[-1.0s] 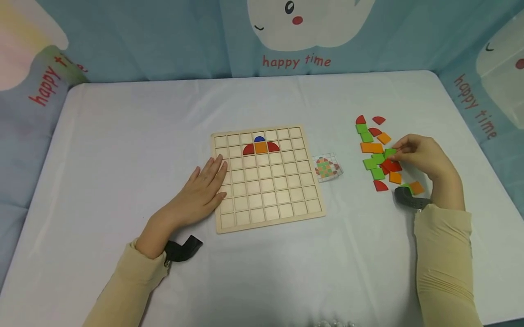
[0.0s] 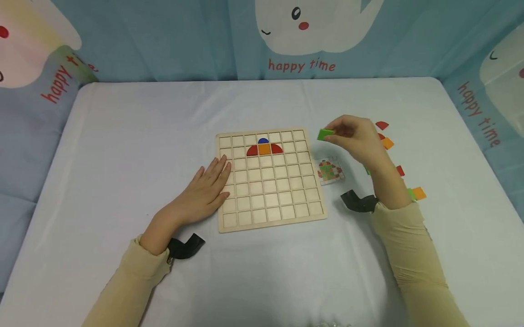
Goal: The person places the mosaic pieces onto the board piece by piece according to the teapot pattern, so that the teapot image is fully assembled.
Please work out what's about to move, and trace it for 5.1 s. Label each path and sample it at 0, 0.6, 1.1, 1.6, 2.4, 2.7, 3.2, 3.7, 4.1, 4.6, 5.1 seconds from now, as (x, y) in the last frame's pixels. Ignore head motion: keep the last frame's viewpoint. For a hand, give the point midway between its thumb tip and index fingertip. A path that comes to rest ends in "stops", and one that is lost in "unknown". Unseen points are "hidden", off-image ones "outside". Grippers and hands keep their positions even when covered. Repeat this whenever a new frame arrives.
green square tile: (325, 135) (257, 153) (254, 161) stops
right hand: (321, 134) (252, 153) (250, 160) (252, 155) (273, 134) (293, 128) (364, 145) (379, 159) (378, 162) stops

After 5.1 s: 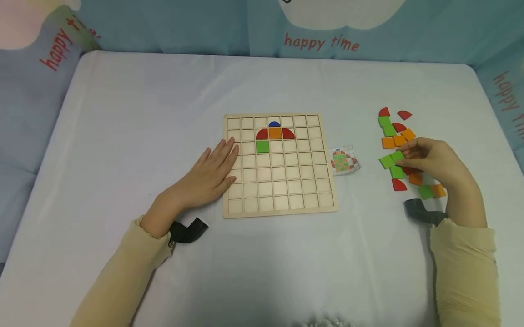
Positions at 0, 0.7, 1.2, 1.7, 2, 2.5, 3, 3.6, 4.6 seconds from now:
green square tile: (398, 156) (407, 145) (374, 119) (315, 119) (290, 129) (280, 147) stops
right hand: (396, 156) (405, 141) (373, 119) (312, 118) (287, 128) (278, 143) (277, 144) (277, 144) (343, 139)

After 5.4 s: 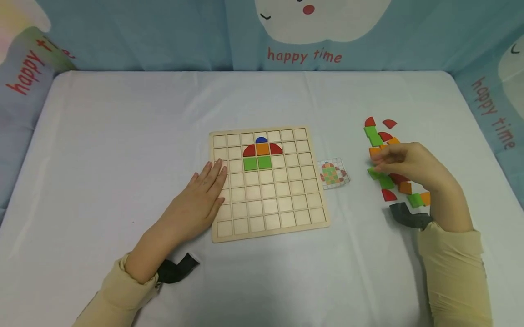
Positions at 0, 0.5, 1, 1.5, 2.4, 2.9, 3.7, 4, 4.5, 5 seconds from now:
green square tile: (374, 174) (375, 172) (374, 173) (374, 173) (376, 174) (378, 162) (305, 151) (286, 156) (282, 158) (279, 161)
right hand: (371, 164) (372, 170) (371, 173) (371, 173) (372, 175) (374, 164) (304, 149) (283, 154) (280, 155) (279, 157)

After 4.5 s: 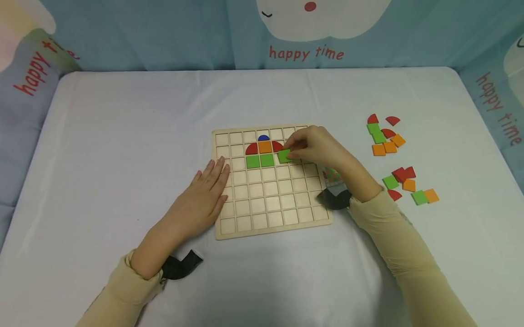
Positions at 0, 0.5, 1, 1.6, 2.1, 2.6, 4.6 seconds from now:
red quarter-circle tile: (388, 133) (388, 133) (388, 133) (388, 133) (388, 133) (388, 133) (378, 124)
right hand: (282, 153) (281, 155) (295, 144) (357, 119) (381, 115) (385, 122) (373, 120)

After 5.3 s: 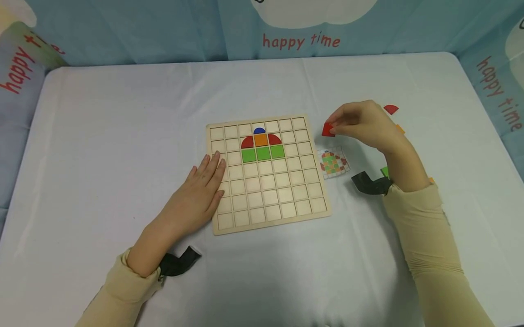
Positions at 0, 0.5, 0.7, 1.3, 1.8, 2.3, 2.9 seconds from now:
red quarter-circle tile: (328, 130) (306, 145) (296, 147) (292, 150) stops
right hand: (326, 127) (304, 142) (293, 144) (287, 147) (289, 147) (327, 140) (364, 134)

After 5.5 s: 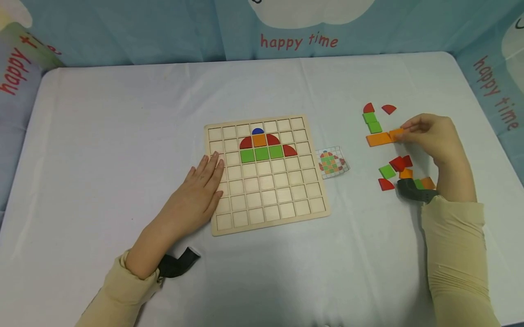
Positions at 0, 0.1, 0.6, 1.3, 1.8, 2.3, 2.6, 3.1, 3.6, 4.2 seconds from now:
orange square tile: (396, 134) (397, 133) (387, 130) (357, 131) (306, 136) (274, 141) (265, 139) (250, 166) stops
right hand: (396, 130) (397, 129) (390, 126) (360, 128) (308, 132) (274, 138) (265, 138) (249, 162) (250, 166) (253, 163)

